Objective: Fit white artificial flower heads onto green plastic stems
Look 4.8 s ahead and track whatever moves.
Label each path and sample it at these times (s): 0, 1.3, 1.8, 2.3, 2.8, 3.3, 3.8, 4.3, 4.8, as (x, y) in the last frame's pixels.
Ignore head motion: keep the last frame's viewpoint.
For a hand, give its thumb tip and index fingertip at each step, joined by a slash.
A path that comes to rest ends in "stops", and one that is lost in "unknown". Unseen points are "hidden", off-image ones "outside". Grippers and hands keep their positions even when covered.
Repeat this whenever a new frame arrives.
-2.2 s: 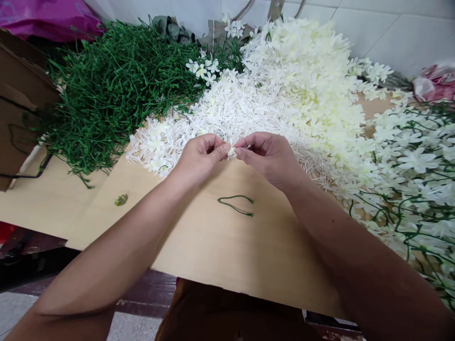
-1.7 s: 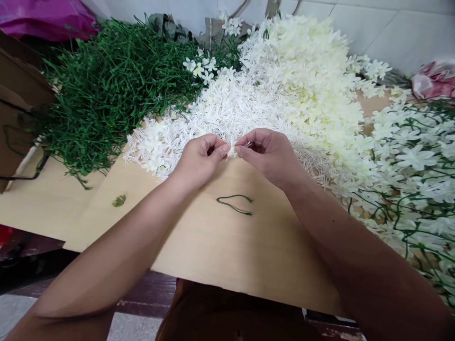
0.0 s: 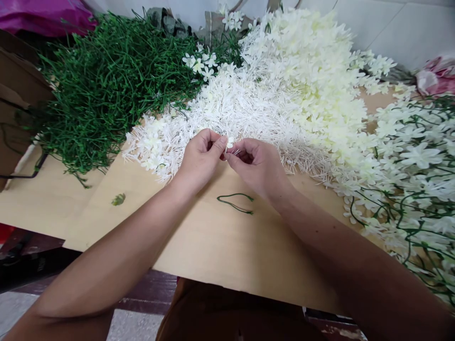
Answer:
left hand: (227, 138)/(222, 147) (242, 147)/(228, 145) (218, 143)/(220, 142) (241, 142)/(227, 143) (237, 133)/(222, 142) (238, 136)/(224, 145) (239, 138)/(226, 146) (234, 144)/(224, 143) (240, 144)/(228, 144)
right hand: (227, 156)/(229, 158) (237, 153)/(241, 158) (247, 151)/(248, 153) (240, 150)/(242, 152) (233, 147)/(236, 146) (235, 145)/(237, 145) (236, 144)/(237, 147) (226, 146)/(236, 150) (227, 144)/(236, 151)

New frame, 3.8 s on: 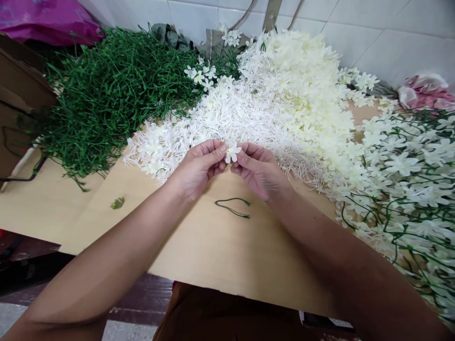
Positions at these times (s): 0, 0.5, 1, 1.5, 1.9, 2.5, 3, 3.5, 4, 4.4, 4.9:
green forked plastic stem: (232, 206) (232, 206) (232, 206) (232, 206) (232, 206) (226, 158) (224, 168) (223, 170) (223, 171) (226, 173) (230, 170)
white artificial flower head: (232, 152) (228, 154) (230, 154) (228, 154) (243, 146) (237, 157) (237, 156) (233, 159) (232, 162) (233, 167) (235, 159)
left hand: (237, 146)/(224, 152) (232, 151)/(223, 150) (238, 151)/(227, 151) (237, 151)/(227, 154) (244, 174)/(234, 172) (227, 158)/(226, 157) (227, 160)/(223, 169) (230, 159)/(227, 169) (232, 159)/(222, 171) (230, 161)/(223, 173) (234, 158)/(226, 173)
right hand: (234, 152)/(235, 154) (225, 153)/(234, 157) (226, 152)/(234, 157) (226, 156)/(235, 155) (238, 144)/(247, 149) (237, 156)/(241, 157) (236, 157)/(241, 158) (228, 162)/(239, 161) (224, 164)/(235, 165) (224, 168)/(237, 168) (227, 163)/(238, 162)

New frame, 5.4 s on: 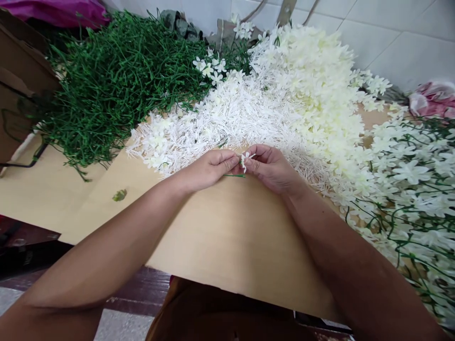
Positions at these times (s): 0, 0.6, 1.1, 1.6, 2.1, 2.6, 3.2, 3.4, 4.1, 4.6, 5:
green forked plastic stem: (235, 173) (237, 177) (234, 183) (226, 191) stops
white artificial flower head: (245, 160) (244, 167) (242, 171) (245, 188) stops
white artificial flower head: hidden hidden hidden hidden hidden hidden hidden (165, 161) (212, 139) stops
white plastic stamen: hidden hidden hidden hidden hidden hidden (231, 137) (234, 134) (219, 136) (215, 140) (221, 139)
left hand: (252, 160)/(238, 174) (251, 163)/(229, 175) (246, 171)/(234, 183) (210, 145)/(213, 151) (203, 144)/(209, 146) (214, 145)/(218, 149) (155, 162)/(154, 157) (161, 162)/(160, 161) (221, 135)/(206, 134) (222, 141)/(211, 138) (221, 133)/(208, 132)
right hand: (244, 164)/(246, 160) (236, 176)/(248, 167) (234, 179)/(245, 171) (229, 148)/(223, 151) (236, 142)/(227, 145) (231, 144)/(224, 146) (233, 138)/(231, 140) (235, 136)/(234, 137) (224, 142)/(222, 143) (221, 141)/(218, 146) (214, 140)/(215, 138)

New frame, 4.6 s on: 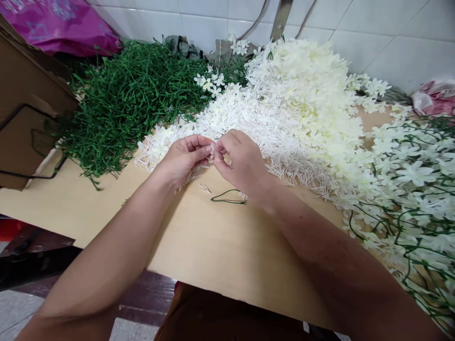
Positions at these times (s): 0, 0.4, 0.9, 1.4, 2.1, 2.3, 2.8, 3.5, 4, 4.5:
green forked plastic stem: (226, 197) (226, 197) (245, 201) (221, 169) (219, 163) (218, 164) (215, 164) (216, 171) (219, 174) (218, 177)
white artificial flower head: (244, 196) (244, 196) (253, 192) (235, 167) (232, 164) (230, 166) (227, 167) (228, 173) (232, 177) (232, 178)
white artificial flower head: (212, 152) (213, 150) (243, 126) (227, 145) (230, 146) (227, 150) (222, 155) (226, 161) (227, 167) (230, 163)
white plastic stamen: (215, 149) (220, 148) (250, 124) (233, 141) (233, 143) (231, 147) (228, 151) (231, 159) (233, 163) (236, 158)
left hand: (220, 150)/(210, 147) (219, 143)/(207, 142) (239, 198)/(238, 203) (227, 158)/(220, 160) (232, 153)/(220, 157) (232, 153)/(219, 158) (231, 151)/(214, 157) (230, 160)/(216, 163) (227, 164)/(218, 166) (233, 157)/(219, 172)
right hand: (220, 150)/(217, 154) (213, 149)/(214, 147) (235, 126)/(247, 131) (226, 148)/(236, 146) (229, 149)/(238, 148) (225, 154)/(234, 152) (216, 162)/(229, 156) (218, 170)/(231, 163) (217, 176)/(232, 167) (224, 174)/(234, 164)

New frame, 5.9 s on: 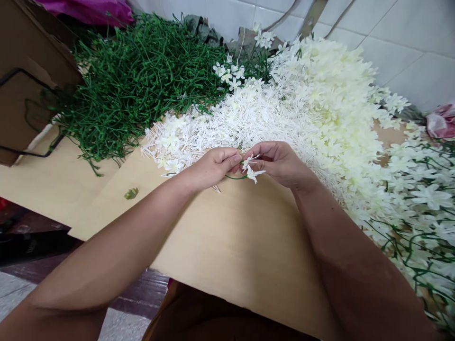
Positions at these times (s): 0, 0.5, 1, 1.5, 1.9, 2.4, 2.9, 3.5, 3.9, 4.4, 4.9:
green forked plastic stem: hidden hidden hidden hidden hidden hidden hidden hidden (246, 101) (263, 171) (261, 188)
green forked plastic stem: hidden hidden hidden hidden hidden hidden hidden hidden (244, 97) (269, 164) (273, 180)
green forked plastic stem: hidden hidden hidden hidden hidden hidden hidden hidden (236, 105) (259, 167) (257, 180)
left hand: (255, 156)/(230, 169) (249, 154)/(230, 168) (240, 154)/(232, 166) (240, 151)/(231, 164) (236, 156)/(229, 167) (244, 149)/(244, 160) (253, 167)/(258, 174) (250, 169)/(250, 178) (242, 145)/(246, 143) (275, 179)/(266, 164) (266, 189)/(266, 174)
right hand: (248, 169)/(248, 164) (242, 164)/(243, 160) (238, 163)/(246, 161) (235, 160)/(246, 158) (237, 161)/(246, 160) (305, 147)/(308, 147) (318, 111)/(308, 116) (219, 101)/(215, 105) (273, 111)/(263, 109) (282, 192)/(271, 193) (284, 211)/(273, 213)

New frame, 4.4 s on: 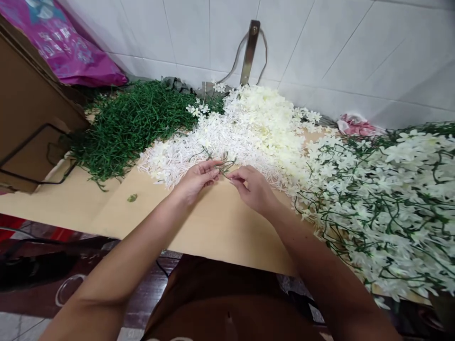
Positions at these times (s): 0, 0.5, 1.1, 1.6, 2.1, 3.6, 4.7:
green forked plastic stem: (225, 170) (226, 182) (229, 194) (209, 221) (215, 223) (227, 199) (227, 199)
green forked plastic stem: (227, 165) (231, 175) (235, 182) stops
green forked plastic stem: (221, 168) (221, 176) (194, 184) stops
left hand: (225, 171)/(223, 164) (220, 177)/(221, 170) (186, 173)/(184, 170) (207, 185)/(212, 187) (214, 196)/(216, 203) (229, 154)/(227, 153) (233, 162)/(229, 162)
right hand: (233, 179)/(227, 181) (237, 191)/(230, 194) (242, 203)/(236, 204) (230, 220)/(225, 227) (237, 224)/(232, 230) (250, 156)/(252, 157) (236, 154)/(240, 159)

